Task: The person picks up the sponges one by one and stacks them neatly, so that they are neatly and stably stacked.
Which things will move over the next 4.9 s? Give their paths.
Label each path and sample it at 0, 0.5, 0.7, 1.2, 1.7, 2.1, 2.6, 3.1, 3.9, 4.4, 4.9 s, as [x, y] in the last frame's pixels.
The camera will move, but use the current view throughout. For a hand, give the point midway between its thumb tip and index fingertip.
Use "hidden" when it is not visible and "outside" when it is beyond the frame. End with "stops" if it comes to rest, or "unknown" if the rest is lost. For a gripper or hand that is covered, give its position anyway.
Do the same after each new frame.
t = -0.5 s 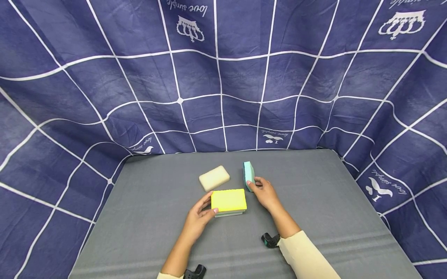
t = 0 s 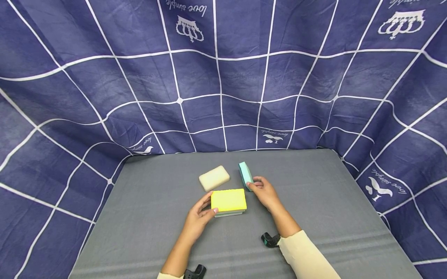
mint green sponge: [246, 175] [243, 176] [245, 177] [245, 177] [245, 177] [242, 180] [236, 186] [231, 193] [230, 195] stops
right hand: [249, 182] [246, 181] [247, 182] [252, 181] [253, 180] [251, 182] [246, 187] [240, 191] [238, 194] [236, 194] [235, 195]

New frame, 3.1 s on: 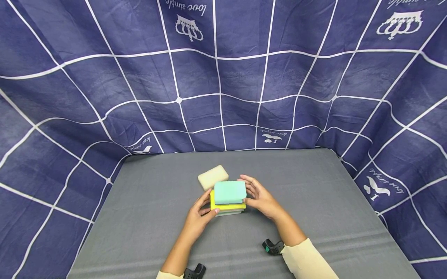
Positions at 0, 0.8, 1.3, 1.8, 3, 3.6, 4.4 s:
left hand: [212, 201] [212, 202] [211, 197] [212, 198] [202, 190] [197, 186] [197, 185]

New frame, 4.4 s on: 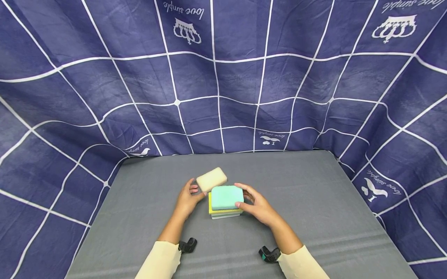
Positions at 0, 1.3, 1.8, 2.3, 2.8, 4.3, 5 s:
cream sponge: [212, 180] [212, 179] [212, 180] [210, 181] [208, 180] [220, 182] [226, 191]
left hand: [196, 187] [198, 186] [198, 186] [197, 188] [195, 187] [203, 185] [210, 193]

